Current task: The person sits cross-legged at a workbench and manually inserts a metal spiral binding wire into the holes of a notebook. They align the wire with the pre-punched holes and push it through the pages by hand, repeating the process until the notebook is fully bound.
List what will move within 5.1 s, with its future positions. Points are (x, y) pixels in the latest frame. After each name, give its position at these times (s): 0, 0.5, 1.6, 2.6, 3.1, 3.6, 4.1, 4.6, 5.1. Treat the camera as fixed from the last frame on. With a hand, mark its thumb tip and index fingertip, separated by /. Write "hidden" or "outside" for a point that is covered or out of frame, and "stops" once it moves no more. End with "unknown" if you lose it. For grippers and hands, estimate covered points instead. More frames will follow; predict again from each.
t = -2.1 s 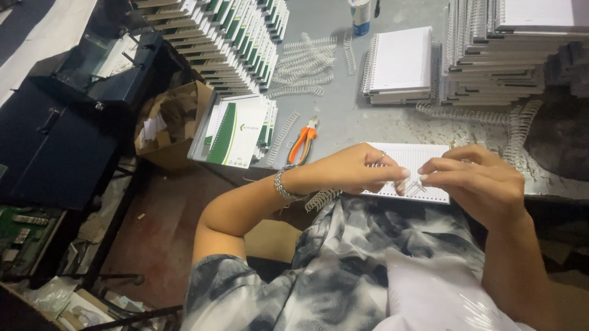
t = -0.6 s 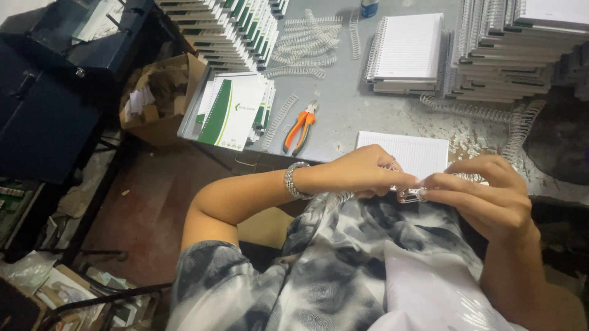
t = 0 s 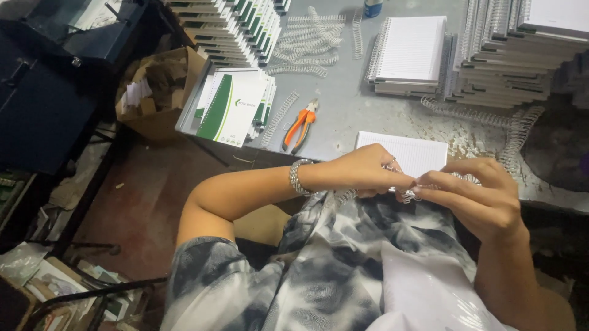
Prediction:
white spiral binding coil: (373, 188) (385, 174) (411, 185) (380, 180) (386, 193) (387, 197) (383, 192) (384, 201) (381, 196)
white spiral binding coil: (453, 181) (469, 178) (452, 198) (425, 210) (430, 213) (429, 213) (421, 210) (431, 207) (428, 205)
left hand: (413, 184)/(400, 202) (420, 166)/(409, 190) (418, 186)/(426, 175) (388, 189)/(404, 183) (403, 194)/(405, 184) (402, 194)/(406, 185) (394, 195)/(398, 190) (398, 206)/(405, 166) (397, 201)/(403, 176)
right hand: (434, 188)/(419, 187) (449, 166)/(436, 174) (436, 198)/(434, 205) (414, 200)/(423, 195) (422, 200)/(428, 200) (421, 201)/(427, 200) (418, 201)/(424, 194) (422, 196)/(421, 193) (422, 190)/(422, 191)

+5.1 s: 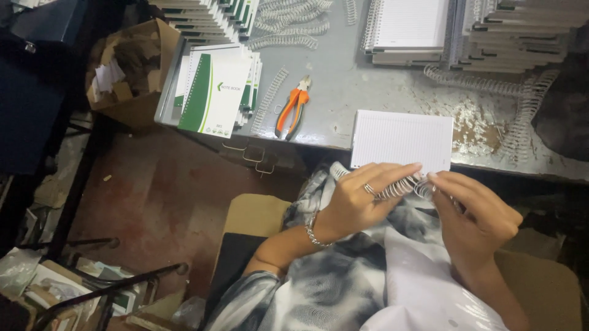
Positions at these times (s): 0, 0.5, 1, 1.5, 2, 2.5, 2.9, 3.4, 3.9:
white spiral binding coil: (391, 190) (392, 197) (386, 202) (390, 198) (391, 197) (393, 197) (395, 196) (394, 187) (393, 188)
white spiral binding coil: (442, 195) (430, 190) (421, 185) (417, 182) (417, 172) (422, 180) (420, 182) (427, 194) (434, 198)
left hand: (409, 195)/(416, 167) (399, 181)/(407, 181) (402, 181)/(402, 185) (400, 183)/(398, 186) (396, 178)/(395, 188) (393, 182)/(396, 189) (393, 185)/(397, 192) (396, 184)/(399, 182) (402, 190)/(401, 183)
right hand: (434, 178)/(435, 180) (435, 176)/(428, 182) (425, 185)/(419, 181) (419, 178)/(412, 176) (418, 165)/(416, 167) (421, 174)/(417, 175) (422, 180)/(417, 178) (410, 176)/(424, 184) (412, 177)/(425, 178)

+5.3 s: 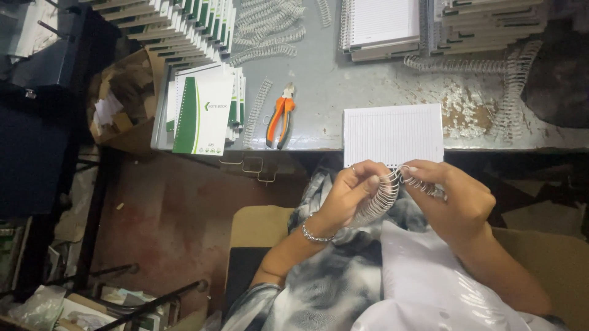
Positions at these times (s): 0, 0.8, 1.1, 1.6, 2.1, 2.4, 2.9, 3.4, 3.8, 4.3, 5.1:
white spiral binding coil: (382, 198) (378, 216) (376, 219) (373, 215) (372, 193) (365, 187) (372, 175) (377, 193) (373, 200) (348, 186) (275, 51)
white spiral binding coil: (423, 186) (418, 189) (416, 187) (413, 187) (424, 182) (421, 177) (414, 170) (416, 169) (420, 174) (453, 167) (446, 187)
left hand: (378, 179)/(387, 181) (385, 185)/(392, 190) (383, 184)/(388, 192) (391, 191)/(400, 193) (394, 182)/(398, 177) (396, 191)/(394, 184) (395, 179)/(397, 175) (392, 175)/(396, 175) (393, 172)/(394, 179) (352, 160)/(356, 161) (240, 48)/(238, 40)
right hand: (401, 177)/(412, 172) (409, 185)/(419, 191) (408, 183)/(419, 188) (410, 180)/(411, 182) (407, 172)/(414, 174) (405, 166)/(407, 164) (402, 159)/(406, 157) (403, 153)/(413, 155) (395, 153)/(402, 156) (444, 135)/(453, 129) (464, 143)/(461, 139)

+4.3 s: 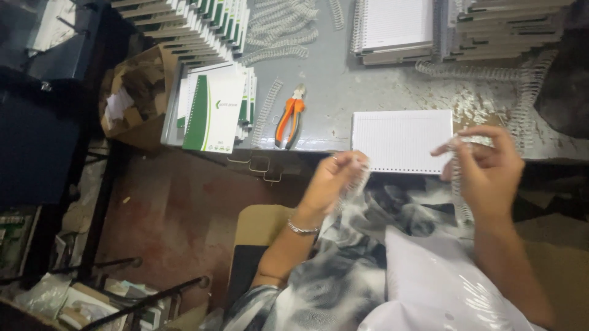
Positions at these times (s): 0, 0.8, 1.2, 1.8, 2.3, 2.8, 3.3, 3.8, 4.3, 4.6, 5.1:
white spiral binding coil: (354, 188) (287, 52) (307, 64) (314, 46) stops
white spiral binding coil: (460, 175) (453, 194) (461, 185) (429, 162) (319, 60) (312, 63) (300, 57) stops
white spiral binding coil: (266, 110) (266, 110) (266, 110) (266, 110) hidden hidden hidden (278, 90) (294, 73) (293, 78) (293, 78)
left hand: (359, 163)/(363, 165) (251, 48)/(250, 40) (273, 66)/(268, 53) (408, 185)/(413, 173) (296, 78)/(300, 71) (295, 69)/(297, 62) (286, 60)/(291, 48) (269, 99)/(271, 93) (295, 72)/(298, 64) (322, 70)/(325, 51) (334, 106)/(336, 95)
right hand: (453, 142)/(462, 137) (472, 150)/(469, 147) (490, 147)/(485, 143) (465, 136)/(456, 136) (460, 143)/(449, 137) (467, 144)/(459, 139) (476, 143)/(469, 136) (463, 148)/(459, 140) (512, 149)/(511, 141) (495, 101)/(490, 89) (474, 70)/(475, 57)

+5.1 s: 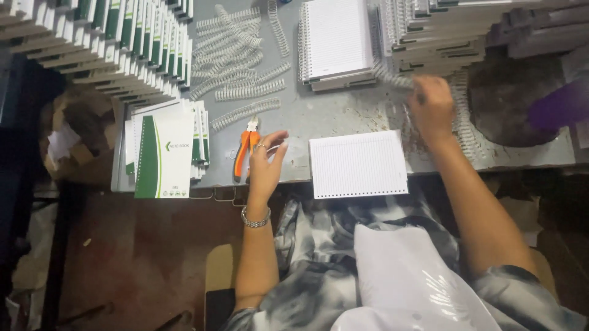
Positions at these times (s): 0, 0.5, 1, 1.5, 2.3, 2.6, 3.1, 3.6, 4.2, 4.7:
white spiral binding coil: (414, 85) (524, 67) (529, 53) (324, 173) (350, 193) (359, 198) (371, 189) (379, 188) (385, 183) (380, 184)
white spiral binding coil: (463, 120) (457, 104) (428, 91) (280, 234) (309, 242) (314, 242) (314, 242) (309, 230) (337, 218) (334, 207)
left hand: (286, 144)/(286, 132) (372, 137)/(371, 115) (447, 107)/(448, 83) (307, 177)/(312, 185) (335, 197)/(339, 185) (336, 197)/(342, 187) (330, 185)/(340, 189) (318, 177)/(320, 168) (341, 190)/(344, 179) (340, 192)/(336, 180)
right hand: (416, 92)/(415, 80) (512, 68)/(544, 61) (562, 68)/outside (360, 194)/(360, 204) (360, 199)/(350, 189) (364, 192)/(350, 190) (365, 192)/(371, 176) (354, 199)/(363, 195) (360, 187)/(367, 175) (356, 194)/(362, 186)

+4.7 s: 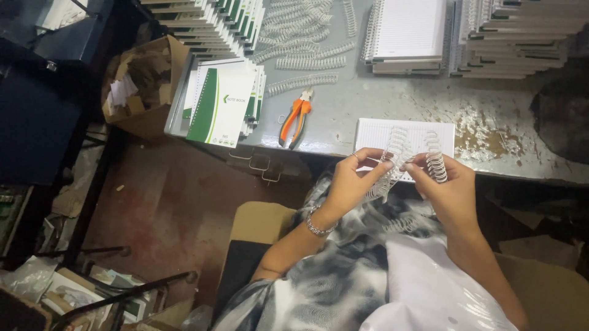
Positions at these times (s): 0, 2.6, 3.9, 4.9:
white spiral binding coil: (434, 161) (466, 192) (392, 183) (392, 172)
white spiral binding coil: (391, 165) (285, 100) (289, 95) (289, 95)
left hand: (390, 165)/(386, 155) (314, 99)/(315, 82) (295, 119)/(290, 114) (368, 206)/(369, 172)
right hand: (407, 168)/(414, 162) (520, 122)/(543, 112) (424, 125)/(415, 127) (390, 164)/(392, 159)

